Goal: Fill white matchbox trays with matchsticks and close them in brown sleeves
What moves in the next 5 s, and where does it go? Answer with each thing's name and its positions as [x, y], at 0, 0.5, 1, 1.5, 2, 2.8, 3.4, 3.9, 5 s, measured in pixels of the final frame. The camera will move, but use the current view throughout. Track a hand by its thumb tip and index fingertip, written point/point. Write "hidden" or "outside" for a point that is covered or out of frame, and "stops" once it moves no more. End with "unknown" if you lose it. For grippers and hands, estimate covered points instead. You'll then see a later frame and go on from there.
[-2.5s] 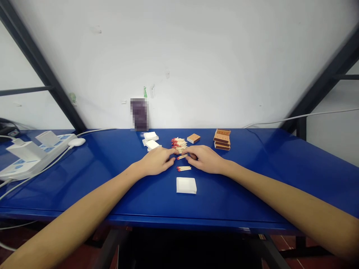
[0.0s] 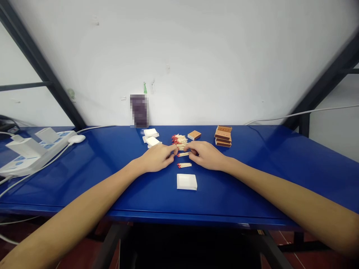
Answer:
right hand: [191, 154]/[185, 154] [192, 152]/[187, 152] [191, 152]/[187, 153] [191, 152]/[186, 153] [191, 152]/[182, 151] [189, 153]/[182, 155] [189, 153]/[180, 152] [184, 156]/[183, 156] [185, 166]/[183, 163]

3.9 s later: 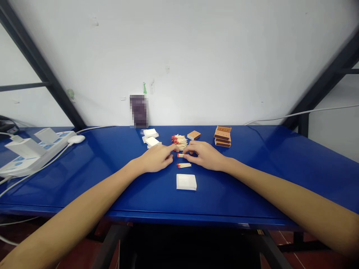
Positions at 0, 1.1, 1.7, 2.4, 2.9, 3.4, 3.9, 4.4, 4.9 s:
right hand: [184, 156]/[183, 156] [184, 167]/[183, 163] [186, 155]/[183, 155] [188, 153]/[181, 150] [188, 154]/[179, 151] [188, 154]/[179, 150] [188, 154]/[180, 150] [187, 155]/[183, 152] [188, 155]/[183, 153]

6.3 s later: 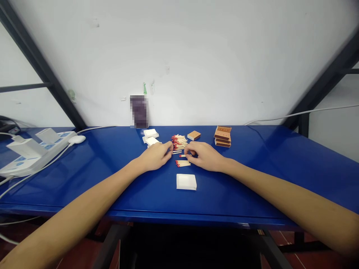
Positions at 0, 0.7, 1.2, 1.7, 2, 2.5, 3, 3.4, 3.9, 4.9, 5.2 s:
right hand: [188, 156]/[187, 157] [189, 156]/[189, 157] [186, 157]/[188, 159] [189, 153]/[184, 152] [189, 151]/[183, 146] [188, 150]/[183, 146] [186, 148]/[185, 149] [186, 148]/[186, 150] [184, 149]/[186, 151] [184, 155]/[185, 156] [184, 155]/[185, 157]

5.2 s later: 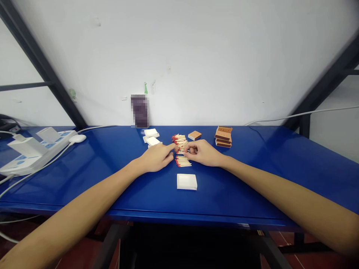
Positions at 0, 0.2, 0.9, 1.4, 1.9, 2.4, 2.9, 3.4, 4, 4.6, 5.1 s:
left hand: [172, 153]/[175, 153] [173, 153]/[176, 153] [174, 154]/[178, 153] [173, 155]/[178, 154] [173, 155]/[178, 155] [173, 157]/[179, 157] [173, 157]/[178, 159] [173, 157]/[181, 158] [175, 156]/[178, 154] [181, 168]/[178, 159] [180, 161]/[177, 160]
right hand: [185, 155]/[185, 157] [186, 153]/[184, 155] [192, 154]/[188, 154] [192, 154]/[189, 154] [194, 154]/[196, 157] [193, 153]/[193, 155] [186, 149]/[184, 151] [190, 150]/[188, 151] [185, 155]/[187, 159] [184, 169]/[184, 160] [183, 161]/[184, 160]

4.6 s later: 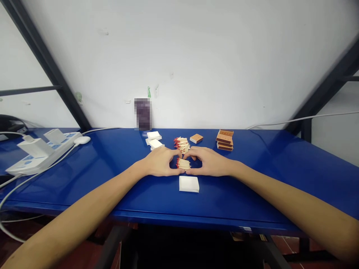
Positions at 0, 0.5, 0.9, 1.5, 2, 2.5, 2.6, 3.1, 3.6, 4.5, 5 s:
white matchbox tray: [189, 184] [189, 184] [189, 184] [189, 184] [189, 184] [189, 184] [189, 184] [189, 183] [187, 176] stops
small bunch of red-tipped matchsticks: [184, 164] [183, 161] [183, 160] [183, 160] [184, 160] [187, 169] [189, 176] [187, 177] [187, 174] stops
left hand: [183, 171]/[180, 161] [182, 163]/[179, 163] [181, 163]/[180, 162] [182, 162]/[180, 162] [179, 162]/[183, 158] [186, 173]/[184, 171] [187, 181]/[183, 178] [186, 181]/[183, 179] [178, 164]/[178, 169] [182, 174]/[179, 173] [180, 161]/[181, 158]
right hand: [187, 172]/[185, 163] [185, 163]/[186, 162] [185, 163]/[185, 162] [186, 162]/[181, 161] [186, 162]/[182, 162] [188, 171]/[189, 173] [188, 179]/[191, 181] [187, 182]/[190, 184] [188, 179]/[188, 178] [197, 169]/[199, 172] [193, 173]/[195, 174]

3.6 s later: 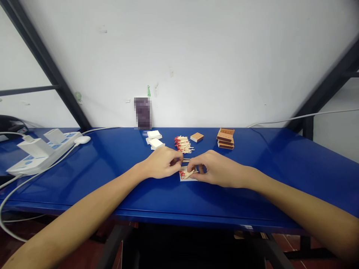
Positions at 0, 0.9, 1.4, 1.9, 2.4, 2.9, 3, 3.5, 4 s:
white matchbox tray: [188, 175] [189, 174] [188, 173] [189, 174] [186, 168] stops
left hand: [178, 163]/[179, 168] [183, 173]/[180, 172] [181, 160]/[182, 157] [185, 165]/[183, 159] [181, 159]/[180, 160] [178, 157]/[178, 158] stops
right hand: [189, 178]/[189, 176] [198, 168]/[199, 170] [194, 172]/[196, 173] [191, 181]/[193, 171] [188, 173]/[187, 166] [189, 166]/[189, 162] [189, 160]/[188, 159] [190, 157]/[187, 157] [183, 157]/[183, 158]

